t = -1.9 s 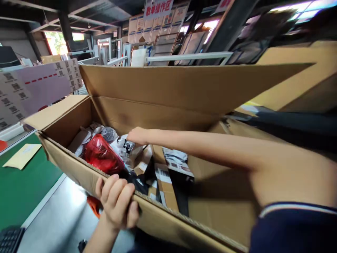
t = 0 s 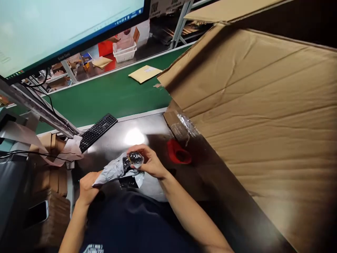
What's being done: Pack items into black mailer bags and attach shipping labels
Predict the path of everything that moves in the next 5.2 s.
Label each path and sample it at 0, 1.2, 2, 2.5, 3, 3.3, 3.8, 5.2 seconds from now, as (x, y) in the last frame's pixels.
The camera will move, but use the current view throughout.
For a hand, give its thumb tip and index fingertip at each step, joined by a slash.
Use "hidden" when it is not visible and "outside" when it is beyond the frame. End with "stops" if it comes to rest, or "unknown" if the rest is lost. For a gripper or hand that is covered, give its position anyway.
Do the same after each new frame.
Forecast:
torn white plastic parcel with black item inside: (122, 169) (121, 171) (115, 170) (116, 167) (113, 161) (120, 164) (117, 170) (119, 158)
left hand: (98, 179)/(104, 177) (96, 180)/(100, 181) (110, 179)/(109, 168) (109, 157)/(111, 159) (112, 166)/(110, 160) (109, 169)/(109, 162) (108, 172)/(108, 164) (119, 167)/(121, 170)
right hand: (128, 166)/(130, 153) (134, 169)/(140, 156) (116, 158)/(119, 153) (119, 146)/(122, 135) (127, 165)/(123, 166) (135, 178)/(128, 180) (125, 179)/(112, 171) unknown

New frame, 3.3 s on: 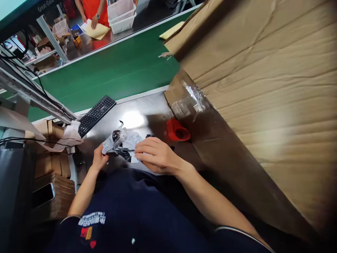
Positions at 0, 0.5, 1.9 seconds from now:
left hand: (111, 151)/(111, 144) (110, 154)/(110, 146) (120, 149)/(122, 151)
right hand: (140, 156)/(132, 158) (129, 157)/(116, 151) unknown

